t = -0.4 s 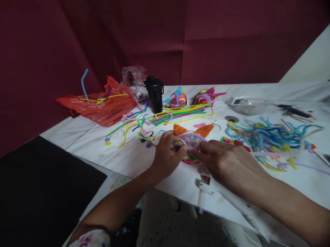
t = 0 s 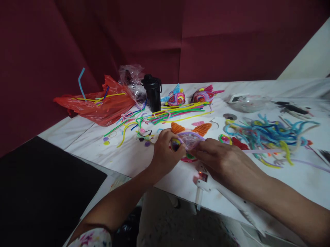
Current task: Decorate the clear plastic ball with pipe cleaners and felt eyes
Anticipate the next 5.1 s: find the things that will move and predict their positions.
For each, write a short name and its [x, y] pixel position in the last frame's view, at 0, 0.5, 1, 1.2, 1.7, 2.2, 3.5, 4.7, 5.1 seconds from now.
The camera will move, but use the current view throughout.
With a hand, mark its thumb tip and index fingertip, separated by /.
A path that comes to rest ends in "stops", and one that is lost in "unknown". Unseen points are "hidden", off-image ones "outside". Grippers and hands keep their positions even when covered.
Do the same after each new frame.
pale lilac pipe cleaner: [250, 152] [248, 149] [250, 136] [246, 131] [189, 133] [193, 131] [199, 134] [203, 137] [205, 137]
right hand: [201, 154]/[193, 157] [205, 151]/[189, 155] [206, 143]/[195, 147] [202, 140]/[193, 144] [199, 141]/[194, 147] [200, 132]/[195, 136] [206, 134]/[202, 137] [199, 136]/[203, 138] [200, 138]/[202, 137]

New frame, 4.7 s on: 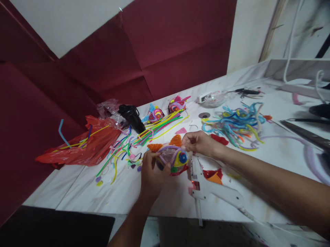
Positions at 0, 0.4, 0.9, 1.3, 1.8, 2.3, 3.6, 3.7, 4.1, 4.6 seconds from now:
left hand: [167, 163]/[160, 156] [166, 163]/[159, 156] [168, 162]/[161, 155] [167, 161]/[161, 156] [168, 163]/[162, 156] [159, 160]/[159, 155] [175, 162]/[178, 148] [176, 163]/[178, 149] [178, 164]/[180, 150] [176, 165]/[176, 151]

